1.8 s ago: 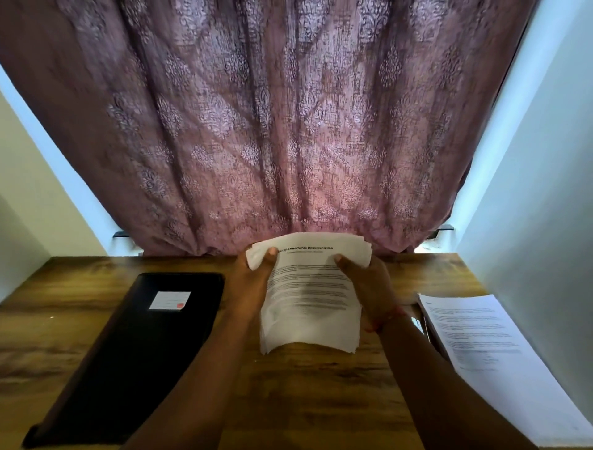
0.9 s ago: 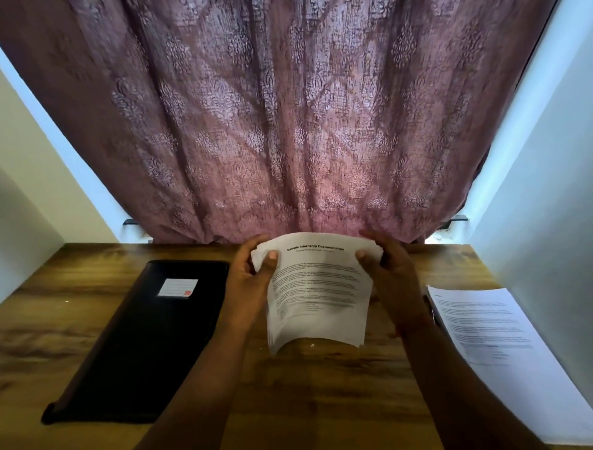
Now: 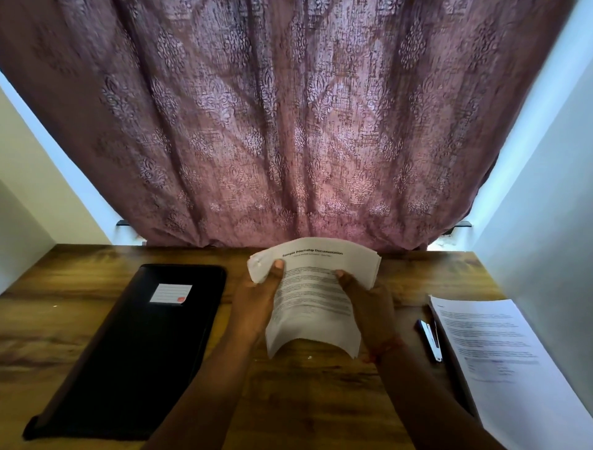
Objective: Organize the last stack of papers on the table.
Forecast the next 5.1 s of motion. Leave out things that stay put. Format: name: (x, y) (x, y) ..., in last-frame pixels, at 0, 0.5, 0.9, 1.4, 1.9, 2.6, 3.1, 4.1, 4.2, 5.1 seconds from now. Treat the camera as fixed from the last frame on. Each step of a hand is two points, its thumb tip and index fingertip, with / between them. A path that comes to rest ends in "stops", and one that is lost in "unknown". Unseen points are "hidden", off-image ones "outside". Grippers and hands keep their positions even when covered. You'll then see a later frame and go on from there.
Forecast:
thin set of printed papers: (313, 292) (315, 288) (313, 284) (315, 280) (313, 280) stops
left hand: (283, 259)/(286, 256) (290, 269)/(291, 265) (276, 242)/(282, 242) (286, 244)/(289, 238) (281, 249)/(287, 246) (277, 238)/(282, 239) (272, 236)/(283, 238) (274, 239)/(280, 237) (275, 238)/(281, 241) (280, 258)/(289, 261)
right hand: (340, 273)/(337, 269) (337, 281)/(336, 276) (348, 241)/(344, 234) (344, 248)/(341, 242) (345, 253)/(342, 250) (349, 238)/(343, 233) (344, 244)/(346, 234) (345, 236)/(340, 230) (343, 235)/(338, 231) (334, 260)/(332, 258)

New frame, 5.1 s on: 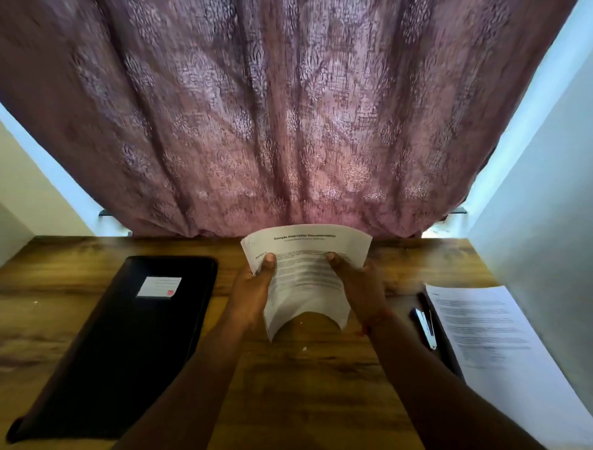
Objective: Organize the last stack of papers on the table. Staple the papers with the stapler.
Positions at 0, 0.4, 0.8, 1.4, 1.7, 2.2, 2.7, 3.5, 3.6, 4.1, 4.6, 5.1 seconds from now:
thin set of printed papers: (305, 274) (313, 316) (301, 350) (298, 357) (297, 349) (313, 339) (314, 330) (318, 329) (316, 330) (308, 338) stops
small metal stapler: (425, 328) (425, 328) (407, 320) (386, 312) (378, 309) (329, 269) (318, 257) (302, 248) (303, 248) hidden hidden hidden
left hand: (273, 251)/(283, 255) (279, 274)/(284, 273) (270, 309)/(268, 307) (268, 315)/(265, 311) (267, 309)/(267, 305) (286, 299)/(290, 293) (293, 291)/(295, 284) (300, 283)/(303, 277) (302, 284)/(304, 277) (300, 286)/(301, 277) (301, 290)/(304, 281) (302, 294)/(306, 283)
right hand: (330, 252)/(328, 250) (336, 265)/(333, 264) (394, 298)/(401, 292) (374, 338)/(370, 326) (376, 286)/(373, 281) (322, 267)/(317, 250) (317, 262)/(309, 249) (305, 251)/(295, 241) (308, 252)/(299, 241) (305, 259)/(309, 257) (315, 275)/(308, 256) (317, 274)/(307, 254)

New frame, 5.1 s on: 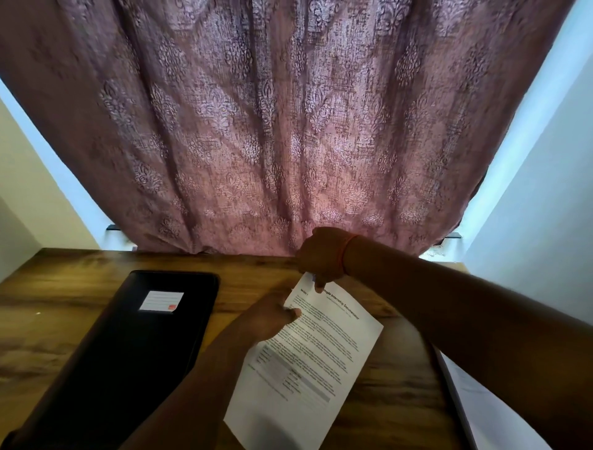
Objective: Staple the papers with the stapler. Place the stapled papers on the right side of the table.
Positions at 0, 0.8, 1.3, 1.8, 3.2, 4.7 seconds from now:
thin set of printed papers: (307, 356) (292, 356) (265, 351) (333, 343) (481, 381) (275, 303)
thick stack of printed papers: (486, 413) (486, 413) (486, 413) (486, 413) (505, 393) (272, 305)
small metal stapler: hidden (318, 277) hidden hidden (351, 349) (351, 349)
left hand: (302, 310)/(306, 299) (287, 309)/(289, 297) (247, 309)/(249, 306) (305, 301)/(306, 297) (464, 365)/(448, 347) (241, 304)/(235, 289)
right hand: (316, 290)/(307, 271) (313, 285)/(311, 268) (332, 340)/(340, 323) (367, 315)/(361, 310) (513, 382)/(516, 374) (295, 314)/(297, 301)

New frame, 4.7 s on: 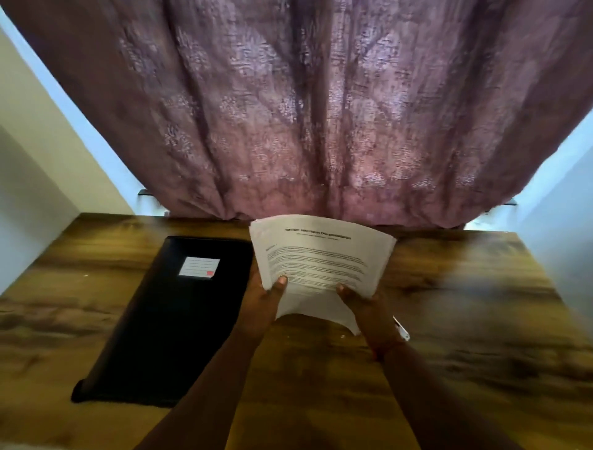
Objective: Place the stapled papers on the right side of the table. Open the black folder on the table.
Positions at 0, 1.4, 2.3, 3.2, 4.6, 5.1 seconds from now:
thin set of printed papers: (318, 274) (299, 309) stops
thick stack of printed papers: (318, 277) (261, 320) stops
black zippered folder: (176, 315) (184, 314) (202, 325) (192, 311) stops
left hand: (284, 275)/(276, 258) (234, 333)/(226, 312) (180, 290)/(185, 270) (185, 270)/(186, 252) (192, 249)/(190, 237) (189, 247)/(186, 239)
right hand: (341, 286)/(342, 273) (273, 334)/(275, 315) (184, 261)/(191, 249) (193, 231)/(195, 233) (243, 231)/(249, 227) unknown

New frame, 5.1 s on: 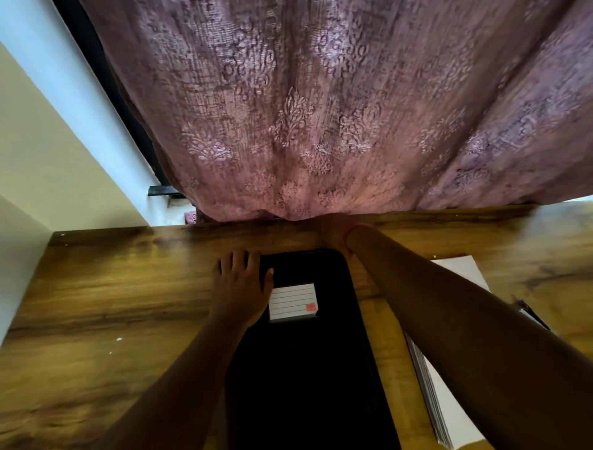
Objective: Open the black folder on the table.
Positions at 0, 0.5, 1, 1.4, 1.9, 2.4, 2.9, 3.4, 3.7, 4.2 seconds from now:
black zippered folder: (301, 357) (301, 357) (301, 357) (301, 357) (302, 364) (310, 369) (312, 368) (307, 367) stops
left hand: (267, 272)/(252, 257) (264, 271)/(253, 259) (298, 253)/(296, 255) (299, 259)/(301, 261) (336, 259)/(328, 258) (347, 268)/(349, 263) (339, 264)/(344, 264) (343, 262)/(341, 269) (344, 261)/(341, 268) (332, 274)/(337, 269)

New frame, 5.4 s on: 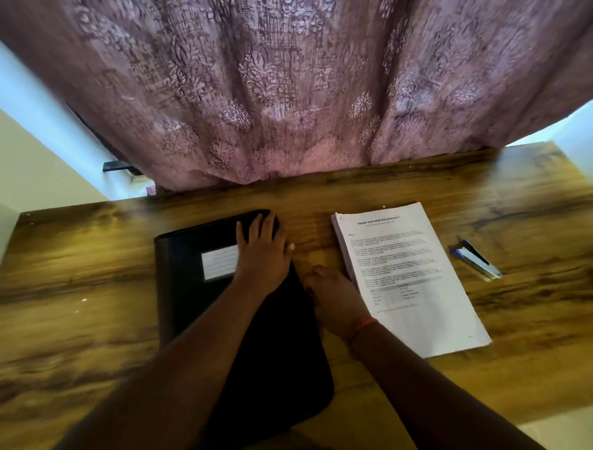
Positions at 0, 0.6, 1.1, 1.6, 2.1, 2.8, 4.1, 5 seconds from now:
left hand: (289, 247)/(281, 227) (299, 434)/(287, 367) (297, 427)/(287, 375) (293, 428)/(289, 375) (297, 427)/(298, 383) (310, 323)/(315, 291) (316, 300)/(315, 281) (280, 417)/(274, 365)
right hand: (318, 299)/(309, 294) (318, 312)/(313, 308) (330, 317)/(323, 313) (333, 317)/(323, 318) (326, 303)/(317, 299) (326, 319)/(320, 313) (343, 389)/(339, 390) (331, 414)/(330, 409)

